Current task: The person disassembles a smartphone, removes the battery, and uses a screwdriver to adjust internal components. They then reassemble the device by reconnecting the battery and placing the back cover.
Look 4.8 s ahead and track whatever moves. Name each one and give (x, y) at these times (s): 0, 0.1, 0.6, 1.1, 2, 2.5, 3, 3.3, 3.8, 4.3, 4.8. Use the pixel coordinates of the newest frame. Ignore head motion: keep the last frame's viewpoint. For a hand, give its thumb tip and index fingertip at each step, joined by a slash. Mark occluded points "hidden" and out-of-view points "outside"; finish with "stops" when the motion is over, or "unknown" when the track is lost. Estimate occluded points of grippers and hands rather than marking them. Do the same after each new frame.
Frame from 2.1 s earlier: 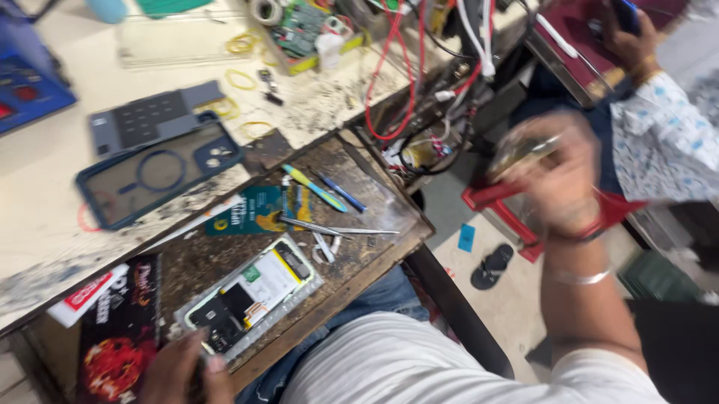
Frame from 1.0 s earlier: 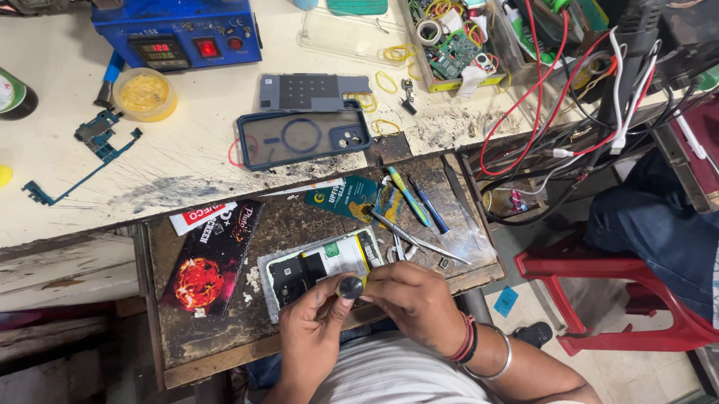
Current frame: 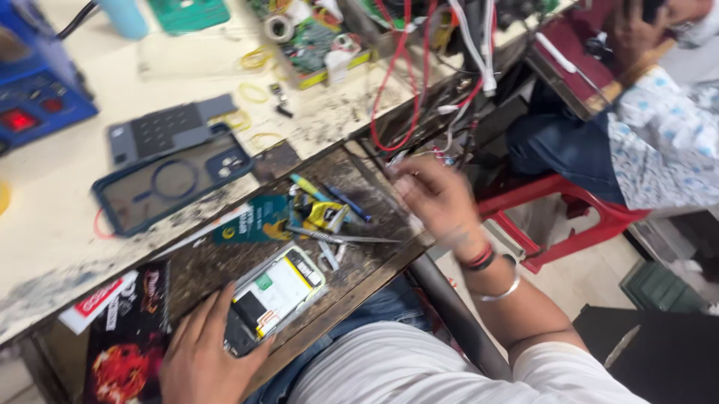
opened pale green phone with white battery: (270, 301) (270, 301) (397, 247) (594, 76) (581, 52) (581, 52) (581, 52) hidden hidden hidden hidden
opened blue phone with orange battery: hidden hidden hidden hidden hidden (647, 47) (627, 120) (386, 230) (263, 307) (227, 313) (230, 310)
small blue screwdriver: (349, 202) (349, 202) (349, 202) (349, 202) (349, 202) (349, 202) (349, 202) (349, 202) (349, 202) (349, 202) (355, 187)
left hand: (269, 337)/(227, 280) (268, 338)/(229, 281) (266, 353)/(216, 302) (237, 332)/(199, 299) (241, 321)/(202, 292) (243, 322)/(208, 297) (244, 334)/(217, 308) (323, 349)/(301, 305) (240, 330)/(249, 313) (260, 335)/(224, 299) (268, 350)/(232, 297)
right hand: (398, 184)/(395, 169) (360, 242)/(353, 218) (443, 214)/(433, 197) (621, 68)/(605, 68) outside outside (645, 113)/(633, 105) (418, 259)/(399, 228) (338, 267)/(327, 242) (367, 207)/(372, 201) (385, 189)/(381, 184)

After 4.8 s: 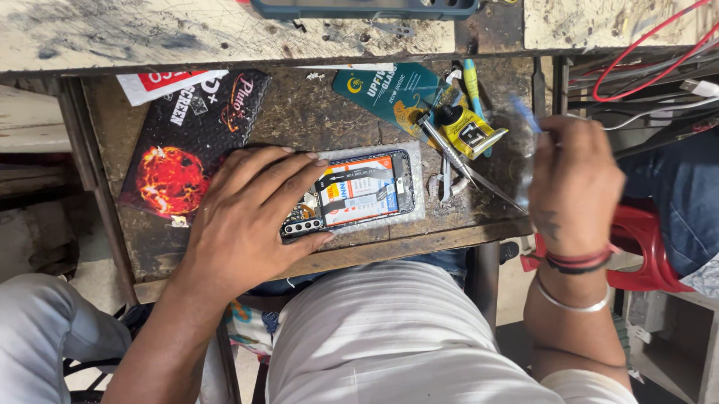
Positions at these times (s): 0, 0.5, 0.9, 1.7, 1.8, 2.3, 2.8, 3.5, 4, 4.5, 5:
small blue screwdriver: (525, 116) (509, 173) (427, 157) (410, 162) (407, 158) hidden hidden hidden hidden hidden hidden
right hand: (549, 139)/(550, 130) (543, 192)/(551, 168) (447, 160)/(449, 143) (444, 168)/(432, 159) (447, 165)/(438, 159) (440, 160)/(449, 143) (442, 163)/(424, 141) (448, 162)/(436, 149) (426, 159)/(417, 146) (442, 155)/(415, 133) (445, 162)/(429, 152)

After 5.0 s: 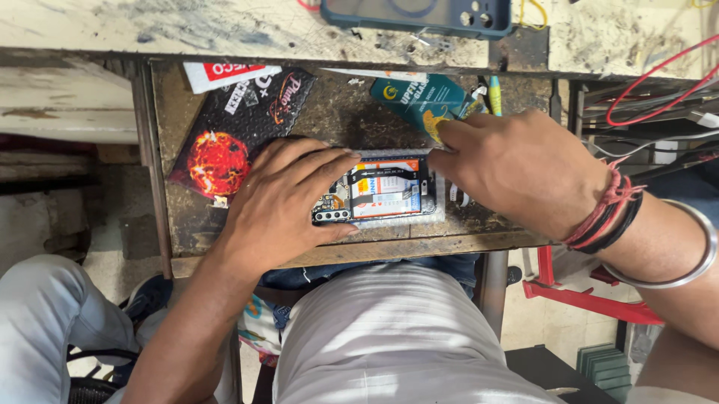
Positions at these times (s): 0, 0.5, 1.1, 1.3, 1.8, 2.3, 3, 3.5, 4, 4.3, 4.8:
small blue screwdriver: hidden (565, 158) (549, 158) (544, 158) (532, 158) stops
left hand: (350, 236)/(349, 155) (366, 211)/(368, 172) (386, 165)/(398, 151) (393, 159)/(399, 148) (397, 154)/(402, 143) (404, 145)/(398, 142) (381, 136)/(365, 127) (396, 125)/(391, 123) (411, 111)/(401, 107) (384, 98)/(369, 94) outside
right hand: (469, 170)/(454, 161) (548, 156)/(561, 143) (537, 156)/(552, 135) (550, 117)/(570, 98) outside outside outside outside (596, 164)/(610, 155) (490, 168)/(502, 157) (477, 167)/(488, 155)

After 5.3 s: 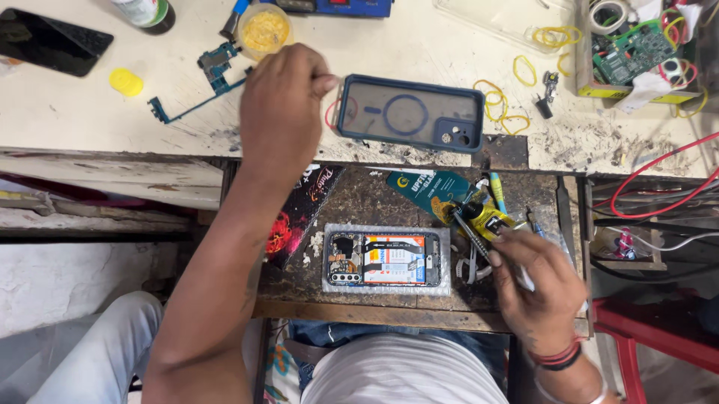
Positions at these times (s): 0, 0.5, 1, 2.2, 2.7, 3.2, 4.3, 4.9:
dark blue translucent phone case: (410, 113) (414, 100) (591, 89) outside outside hidden hidden hidden
silver metal precision knife: (472, 236) (472, 236) (472, 236) (472, 236) (472, 236) (472, 236) (466, 208) (471, 220)
left hand: (338, 74)/(319, 77) (329, 91)/(314, 93) (323, 86)/(317, 89) unknown
right hand: (492, 248)/(499, 237) (471, 133)/(482, 131) (643, 175)/(650, 175) outside outside outside (480, 220)/(493, 216) (480, 260)/(481, 244)

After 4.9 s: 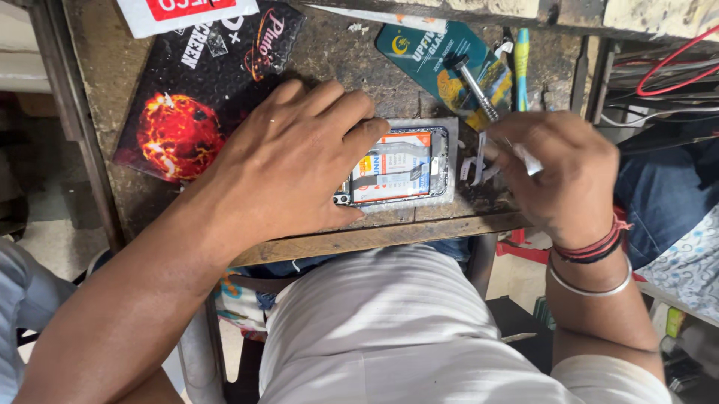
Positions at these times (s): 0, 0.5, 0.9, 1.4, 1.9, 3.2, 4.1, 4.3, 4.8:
opened blue phone with orange battery: (380, 167) (380, 166) (385, 163) (380, 167) (380, 166) (368, 160) (367, 155) (372, 157) (375, 164)
silver metal precision knife: (481, 95) (568, 111) (528, 179) (487, 195) (482, 207) hidden hidden hidden (457, 196)
left hand: (351, 217)/(372, 130) (352, 212)/(377, 131) (355, 208)/(381, 124) (351, 208)/(376, 128) (353, 212)/(377, 127) (335, 204)/(363, 116) (340, 200)/(365, 116) (341, 200)/(366, 116) (345, 206)/(369, 124)
right hand: (479, 148)/(487, 129) (546, 120)/(558, 119) (551, 199)/(543, 167) (509, 207)/(507, 190) (501, 219)/(499, 198) (458, 231)/(472, 218) (462, 222)/(467, 207) (464, 224)/(465, 209) (496, 231)/(474, 198)

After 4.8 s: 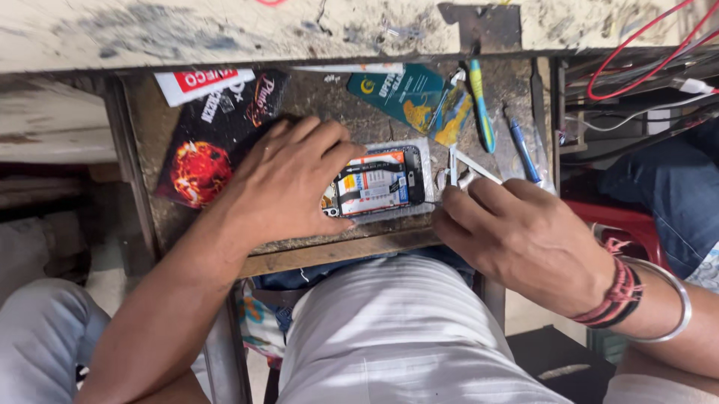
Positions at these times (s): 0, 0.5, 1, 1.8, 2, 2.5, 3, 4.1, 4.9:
silver metal precision knife: (434, 203) (468, 208) (423, 190) (450, 212) (448, 212) (440, 215) (423, 211) (425, 209) (435, 209)
left hand: (343, 223)/(355, 151) (350, 236)/(367, 150) (365, 196)/(372, 186) (358, 193)/(359, 192) (357, 194)/(359, 192) (357, 193)/(358, 193) (356, 194)/(359, 193) (359, 190)/(360, 192) (361, 189)/(361, 191)
right hand: (476, 232)/(452, 204) (492, 231)/(457, 208) (431, 196)/(431, 180) (469, 223)/(464, 204) (467, 223)/(463, 206) (472, 239)/(454, 213) (458, 241)/(446, 218) (469, 235)/(451, 211) (476, 236)/(446, 208)

